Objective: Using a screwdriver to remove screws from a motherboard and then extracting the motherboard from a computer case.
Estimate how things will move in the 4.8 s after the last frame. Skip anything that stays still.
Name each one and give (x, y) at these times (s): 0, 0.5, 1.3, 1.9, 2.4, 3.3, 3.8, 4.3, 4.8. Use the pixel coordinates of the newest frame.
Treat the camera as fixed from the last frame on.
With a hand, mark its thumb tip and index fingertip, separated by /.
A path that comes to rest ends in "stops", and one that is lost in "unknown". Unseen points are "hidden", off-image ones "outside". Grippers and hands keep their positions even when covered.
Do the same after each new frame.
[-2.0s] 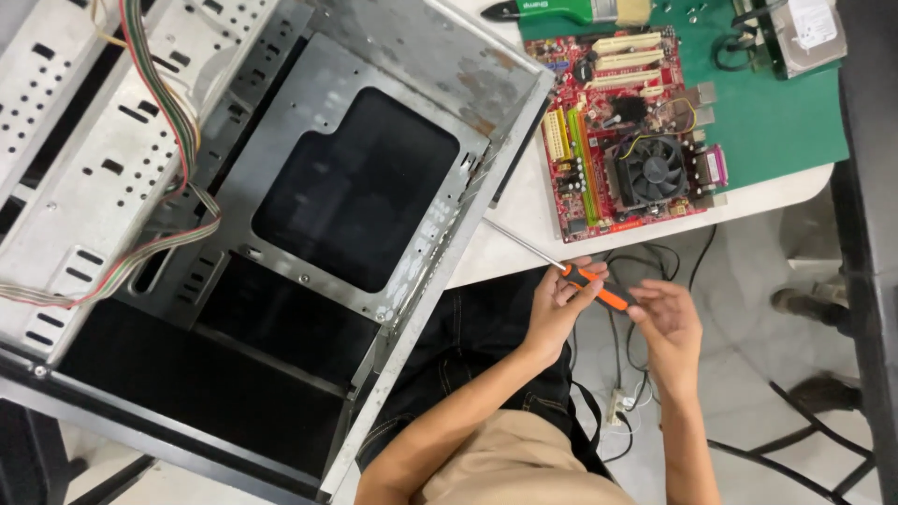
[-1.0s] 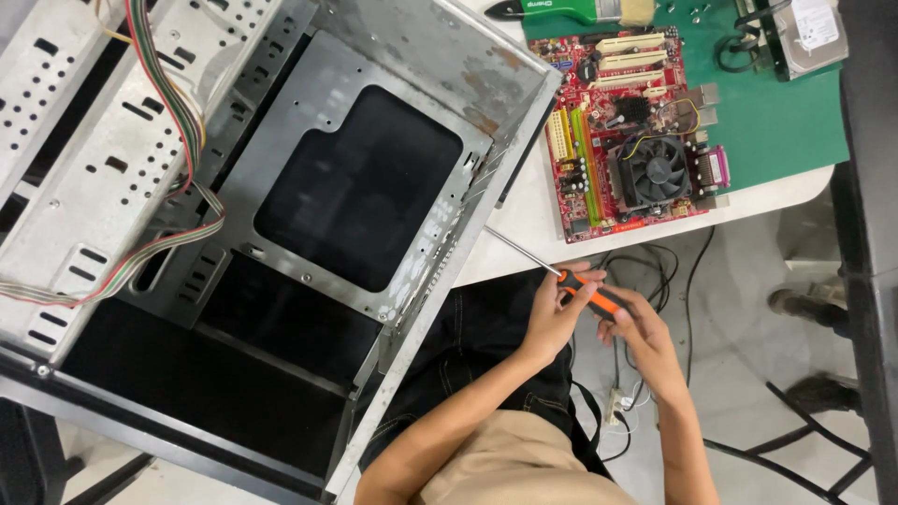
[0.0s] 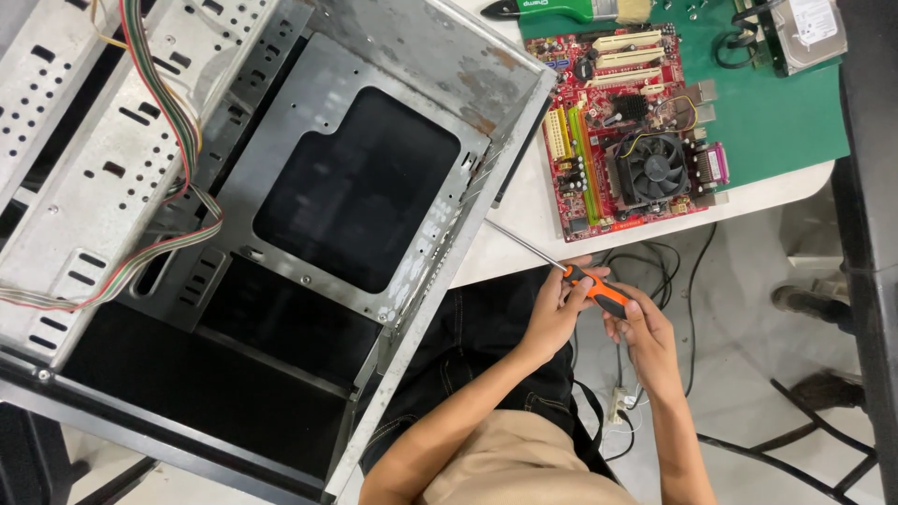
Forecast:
right hand: (635, 301)/(611, 283) (633, 301)/(609, 283) (633, 301)/(611, 283) (633, 302)/(607, 286) (630, 301)/(607, 289) (637, 302)/(613, 289) (638, 302)/(613, 291) (641, 268)/(639, 334) (640, 275)/(627, 321)

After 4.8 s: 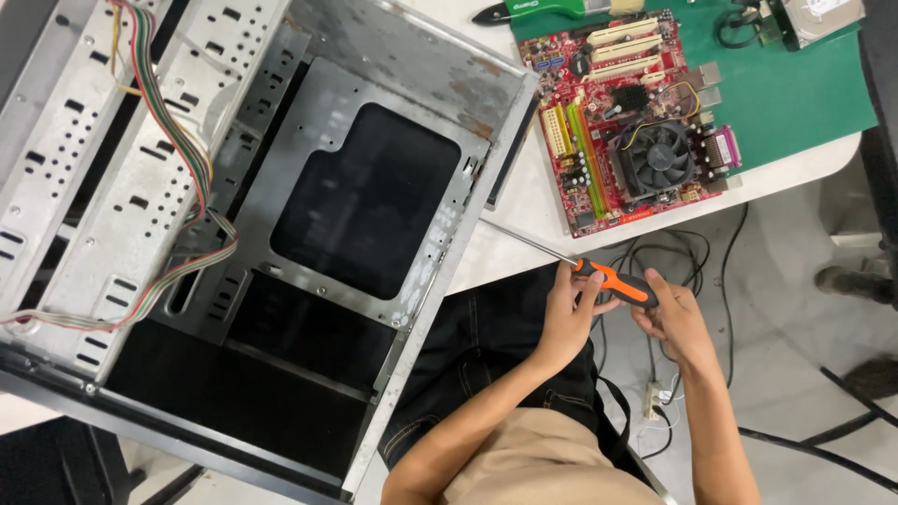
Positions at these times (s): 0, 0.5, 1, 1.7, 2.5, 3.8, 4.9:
left hand: (600, 277)/(588, 254) (602, 279)/(590, 254) (601, 279)/(592, 255) (601, 275)/(594, 257) (618, 274)/(614, 252) (611, 268)/(614, 257) (619, 268)/(612, 256)
right hand: (649, 269)/(638, 316) (651, 268)/(639, 318) (651, 272)/(640, 320) (650, 264)/(640, 319) (635, 316)/(674, 265) (635, 309)/(670, 259) (638, 289)/(654, 256)

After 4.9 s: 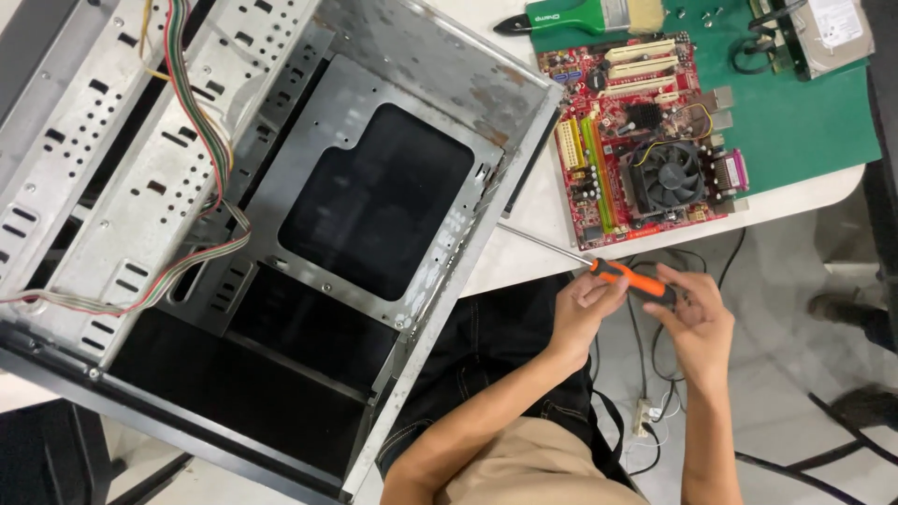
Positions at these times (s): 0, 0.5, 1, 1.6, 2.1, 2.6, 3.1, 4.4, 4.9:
orange and black screwdriver: (603, 268) (600, 269) (602, 270) (597, 276) (600, 272) (595, 276) (596, 273) (593, 278) (590, 281)
right hand: (644, 301)/(661, 269) (653, 303)/(672, 270) (659, 309)/(682, 283) (664, 315)/(671, 285) (677, 301)/(671, 285) (670, 299)/(659, 281) (653, 308)/(667, 283) (642, 319)/(683, 283) (639, 334)/(667, 273)

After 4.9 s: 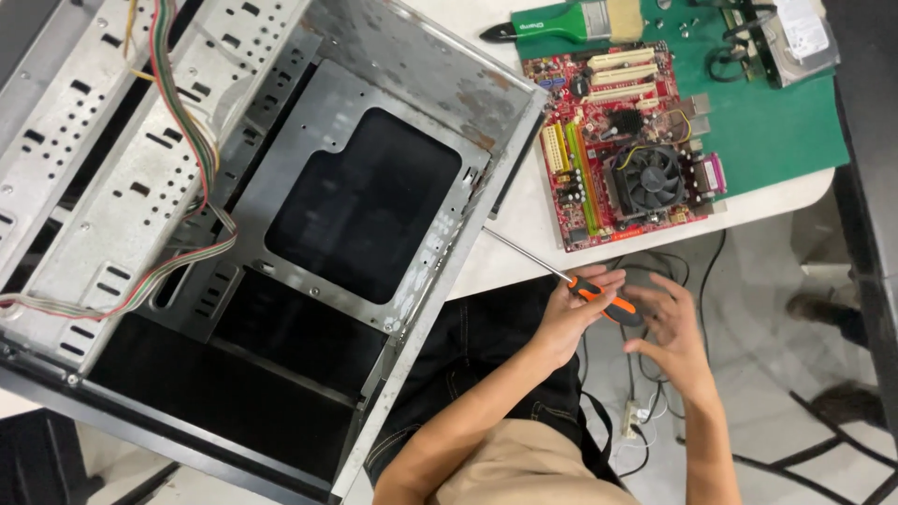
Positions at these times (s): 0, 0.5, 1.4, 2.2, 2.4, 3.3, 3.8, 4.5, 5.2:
orange and black screwdriver: (577, 285) (577, 285) (575, 287) (583, 284) (586, 282) (570, 285) (558, 307) (572, 324) (585, 332)
small metal screw: hidden hidden hidden hidden hidden (494, 205) outside outside hidden
left hand: (614, 294)/(604, 269) (624, 306)/(615, 281) (610, 291)/(615, 279) (638, 285)/(639, 279) (652, 273)/(654, 267) (602, 317)/(606, 308) (592, 323)/(596, 317) (603, 347)/(603, 342) (595, 344)/(593, 358)
right hand: (624, 337)/(651, 278) (642, 319)/(645, 285) (639, 321)/(655, 285) (481, 226)/(492, 214) (490, 218)/(492, 212) (493, 217)/(494, 219) outside outside (712, 244)/(696, 228)

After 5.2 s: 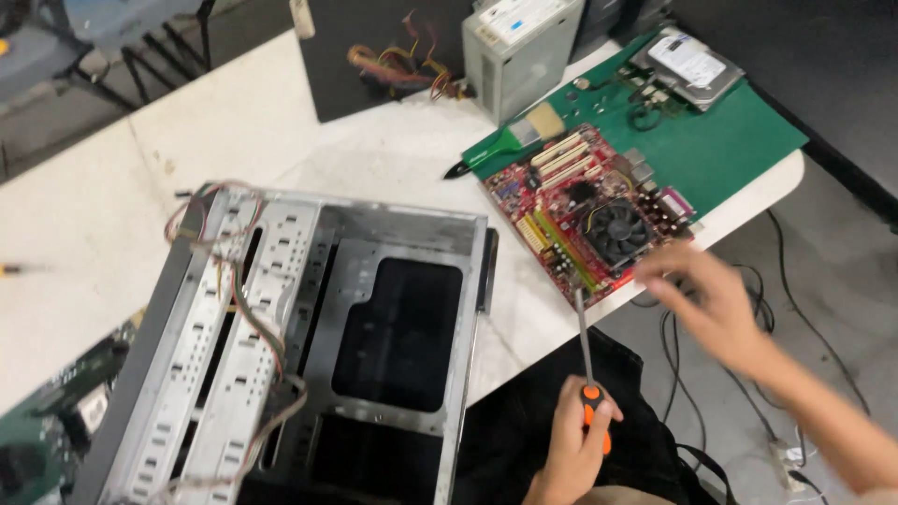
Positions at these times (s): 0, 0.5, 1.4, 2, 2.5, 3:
orange and black screwdriver: (591, 390) (576, 361) (529, 334) (530, 327) stops
open metal computer case: (305, 358) (305, 358) (306, 379) (271, 362) (204, 350) (135, 338)
black case side panel: (389, 369) (389, 369) (389, 369) (389, 369) (389, 375) (410, 389)
left hand: (604, 398)/(611, 411) (601, 379)/(594, 355) (466, 457)/(444, 479) (242, 477)/outside unknown
right hand: (650, 284)/(635, 274) (593, 444)/(582, 391) (531, 389)/(550, 354) (532, 404)/(533, 370) (460, 446)/(466, 461) (463, 480)/(498, 481)

